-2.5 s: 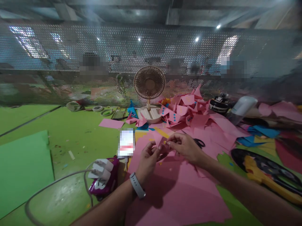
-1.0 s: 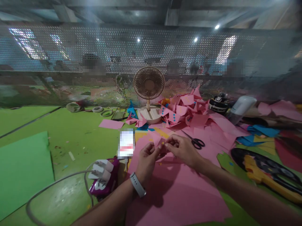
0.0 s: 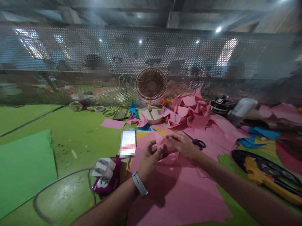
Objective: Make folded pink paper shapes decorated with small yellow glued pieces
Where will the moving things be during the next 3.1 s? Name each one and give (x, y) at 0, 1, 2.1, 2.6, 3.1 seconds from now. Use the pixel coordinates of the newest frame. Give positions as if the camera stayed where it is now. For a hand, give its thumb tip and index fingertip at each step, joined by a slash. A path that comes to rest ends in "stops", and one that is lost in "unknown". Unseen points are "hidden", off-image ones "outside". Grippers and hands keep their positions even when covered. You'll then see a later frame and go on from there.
yellow hot glue gun: (259, 174) (259, 174) (258, 173) (269, 172) (201, 148)
left hand: (165, 146)/(158, 143) (160, 141)/(161, 150) (160, 142)/(160, 144) stops
right hand: (168, 138)/(168, 143) (171, 144)/(171, 148) (270, 185)/(258, 171) (270, 179)/(267, 168) (192, 155)/(189, 152)

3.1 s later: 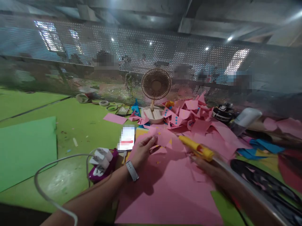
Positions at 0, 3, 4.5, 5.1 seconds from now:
yellow hot glue gun: (197, 148) hidden hidden (247, 172)

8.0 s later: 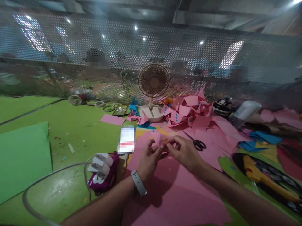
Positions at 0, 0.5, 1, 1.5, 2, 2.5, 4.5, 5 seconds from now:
yellow hot glue gun: (257, 173) (257, 173) (257, 173) (257, 173) (257, 173) (257, 173) hidden (200, 142)
left hand: (166, 146)/(157, 142) (167, 146)/(157, 143) (168, 146)/(159, 142) (166, 145)/(158, 141) (167, 147)/(157, 142) (167, 146)/(157, 142) (162, 141)/(162, 141) (160, 140)/(160, 141)
right hand: (169, 145)/(167, 144) (170, 145)/(169, 146) (171, 144)/(170, 145) (170, 144)/(167, 145) (170, 144)/(167, 146) (173, 140)/(174, 137) unknown

